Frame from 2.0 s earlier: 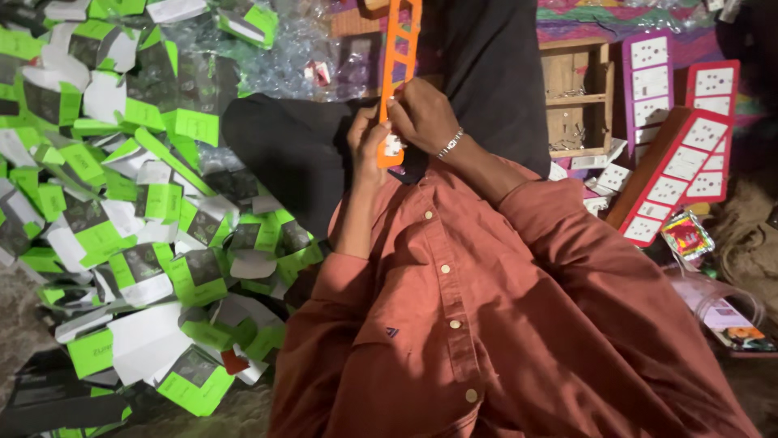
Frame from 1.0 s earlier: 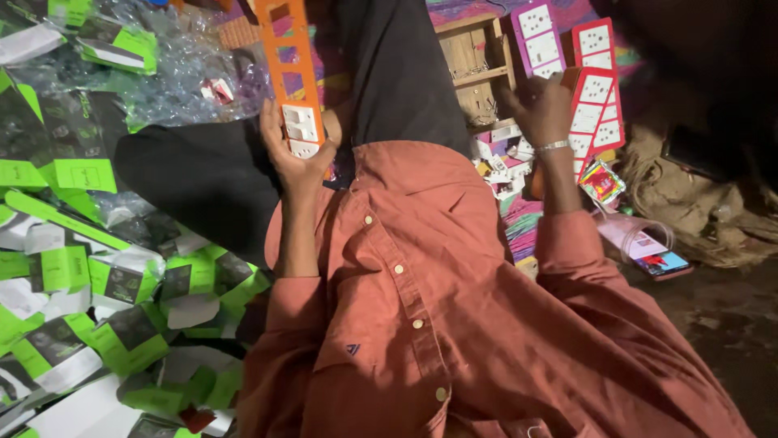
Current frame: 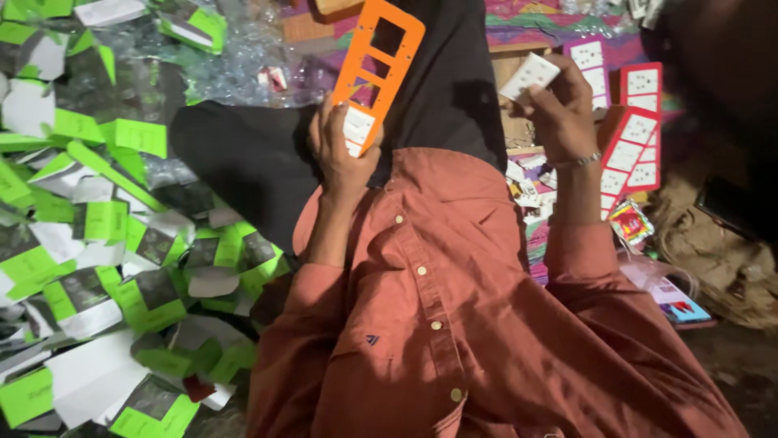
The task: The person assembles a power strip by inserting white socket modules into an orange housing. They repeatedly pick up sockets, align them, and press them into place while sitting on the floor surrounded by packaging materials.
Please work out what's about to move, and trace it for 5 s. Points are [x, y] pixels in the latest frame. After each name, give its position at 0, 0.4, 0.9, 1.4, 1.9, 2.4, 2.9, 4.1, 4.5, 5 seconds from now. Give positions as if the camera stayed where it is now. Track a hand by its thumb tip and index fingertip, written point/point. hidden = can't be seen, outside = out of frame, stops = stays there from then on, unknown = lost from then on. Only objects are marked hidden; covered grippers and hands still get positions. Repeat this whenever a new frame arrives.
orange power strip faceplate: [376, 75] [379, 68] [379, 66] [378, 68] [381, 67] [384, 71] [378, 76] [383, 81] [387, 84] [389, 85]
white socket module: [529, 78] [402, 67] [377, 82] [372, 86] [373, 85] [378, 87] [372, 93] [376, 95] [379, 98] [382, 99]
left hand: [374, 129]/[342, 103] [374, 138]/[359, 104] [368, 130]/[362, 100] [368, 135]/[362, 99] [372, 135]/[362, 96] [377, 138]/[365, 93] [378, 137]/[360, 92] [379, 142]/[364, 95] [382, 144]/[369, 99] [383, 145]/[373, 100]
right hand: [533, 87]/[540, 58] [418, 72]/[425, 78] [383, 97]/[389, 109] [383, 100]/[387, 121] [377, 100]/[411, 76] [385, 93]/[399, 80] [507, 62]/[505, 62] [526, 118]/[528, 117] [513, 129]/[515, 127] [515, 82]/[516, 78]

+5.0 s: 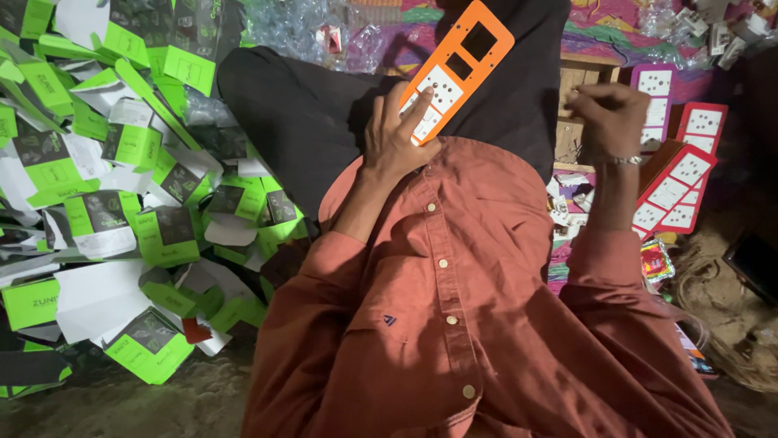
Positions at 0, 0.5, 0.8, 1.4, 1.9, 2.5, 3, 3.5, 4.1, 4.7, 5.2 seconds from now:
orange power strip faceplate: [450, 75] [448, 71] [446, 71] [446, 70] [449, 69] [397, 58] [402, 60] [398, 57] [397, 58] [388, 61] [389, 60]
white socket module: [439, 89] [436, 80] [432, 83] [432, 83] [436, 82] [394, 76] [401, 67] [399, 65] [397, 66] [388, 69] [389, 68]
left hand: [428, 135]/[432, 88] [429, 134]/[431, 90] [432, 135]/[434, 88] [432, 138]/[430, 89] [432, 136]/[425, 76] [404, 122]/[384, 64] [396, 113]/[424, 87] [394, 108]/[412, 77] [390, 109]/[415, 80] [382, 112]/[403, 82] [384, 112]/[403, 80]
right hand: [574, 98]/[576, 94] [441, 90]/[435, 75] [437, 83]/[434, 70] [437, 93]/[435, 78] [441, 99]/[439, 79] [551, 88]/[554, 91] [555, 105]/[562, 110] [553, 114]/[571, 109] [551, 87]/[570, 97] [565, 87]/[569, 86] [554, 71]/[568, 76]

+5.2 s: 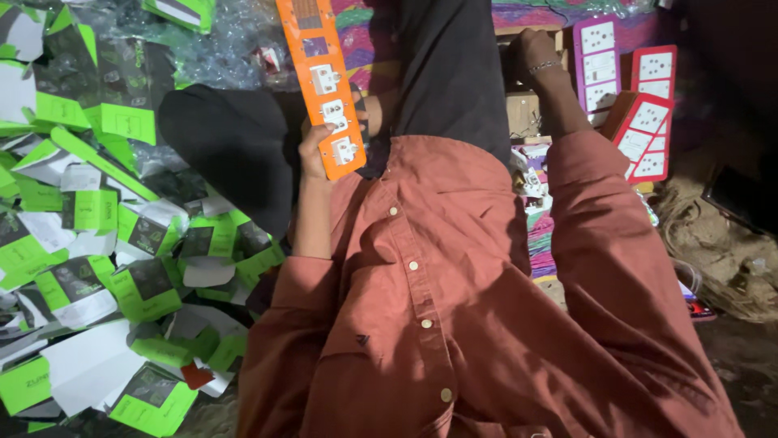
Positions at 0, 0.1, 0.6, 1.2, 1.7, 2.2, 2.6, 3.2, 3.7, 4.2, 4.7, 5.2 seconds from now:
orange power strip faceplate: [321, 71] [322, 71] [324, 68] [354, 77] [359, 78] [357, 80] [360, 80] [365, 82] [363, 82] stops
white socket module: [323, 79] [324, 78] [327, 75] [354, 87] [358, 88] [356, 89] [359, 89] [364, 90] [361, 91] stops
left hand: [328, 124]/[342, 86] [328, 124]/[345, 89] [326, 121]/[354, 85] [336, 133]/[365, 101] [338, 133]/[369, 105] [335, 130]/[369, 106] [338, 131]/[371, 111] [343, 132]/[373, 111] [338, 135]/[368, 107] stops
right hand: [497, 44]/[513, 46] [504, 58]/[514, 58] [501, 56]/[503, 54] [379, 84]/[384, 79] [375, 91]/[378, 84] [374, 94]/[378, 89] [377, 94]/[383, 91] [383, 94]/[387, 90] [381, 99]/[380, 88] [380, 98]/[380, 89] [377, 98]/[378, 89] [374, 103]/[377, 95]

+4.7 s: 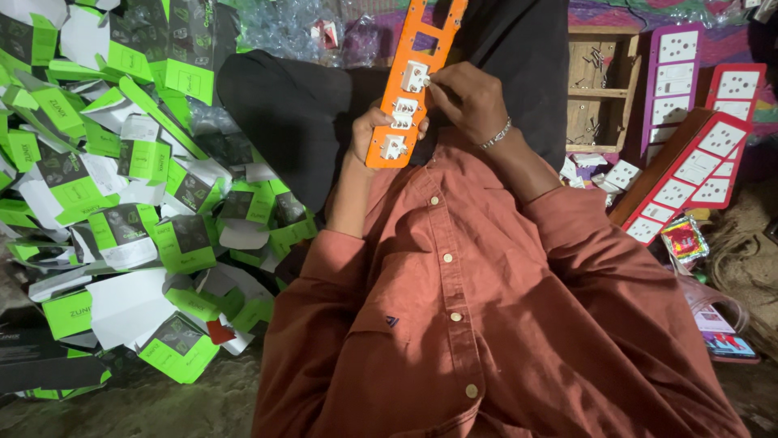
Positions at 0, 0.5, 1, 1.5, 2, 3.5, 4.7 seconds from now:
right hand: [433, 86]/[436, 77] [429, 91]/[434, 83] [431, 92]/[432, 88] [426, 102]/[431, 98] [437, 98]/[438, 71] [434, 97]/[438, 92] [427, 91]/[431, 81]

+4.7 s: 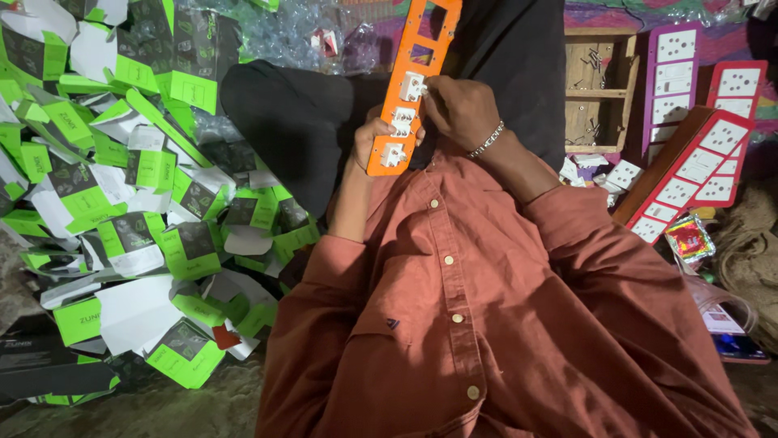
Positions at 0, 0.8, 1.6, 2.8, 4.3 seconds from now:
orange power strip faceplate: [415, 78] [413, 77] [390, 43] [440, 66] [445, 66]
white socket module: [412, 86] [412, 85] [385, 68] [431, 76] [437, 76]
left hand: [387, 127]/[416, 104] [390, 125]/[417, 104] [405, 108]/[380, 73] [426, 116]/[432, 87] [426, 120]/[447, 94]
right hand: [426, 95]/[430, 86] [428, 94]/[431, 86] [607, 47]/[608, 40] [614, 22]/[619, 19] [451, 87]/[482, 64]

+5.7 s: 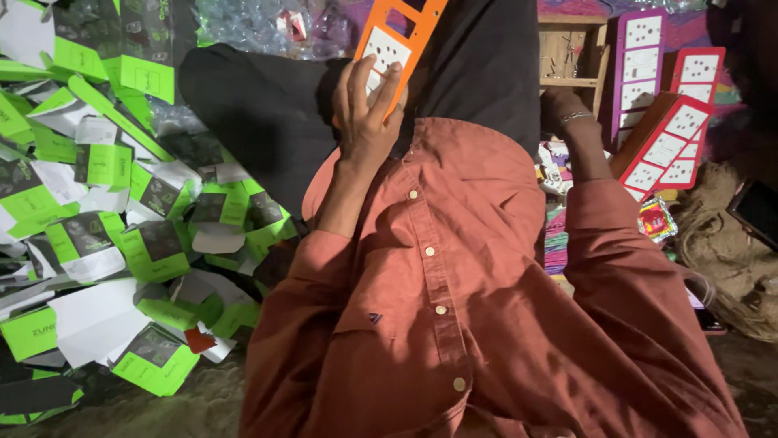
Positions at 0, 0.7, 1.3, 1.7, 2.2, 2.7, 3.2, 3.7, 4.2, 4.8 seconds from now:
orange power strip faceplate: [393, 36] [383, 37] [382, 37] [384, 37] [384, 34] [380, 39] [381, 36] [375, 31] [378, 31] [366, 32]
white socket module: [385, 54] [376, 54] [376, 54] [378, 52] [378, 50] [375, 51] stops
left hand: [400, 87]/[398, 63] [384, 97]/[387, 65] [385, 101]/[386, 66] [386, 99]/[387, 64] [390, 95]/[387, 62] [384, 92]/[385, 61] [392, 88]/[382, 60] [382, 94]/[379, 62] [381, 95]/[380, 62] [373, 97]/[360, 59]
right hand: [532, 113]/[542, 106] [561, 100]/[567, 99] [558, 88]/[565, 89] [557, 82]/[569, 85] [544, 78]/[565, 92] [539, 99]/[551, 96] [573, 57]/[563, 61] [564, 85]/[572, 81] [576, 10]/[570, 19] [565, 13]/[566, 11]

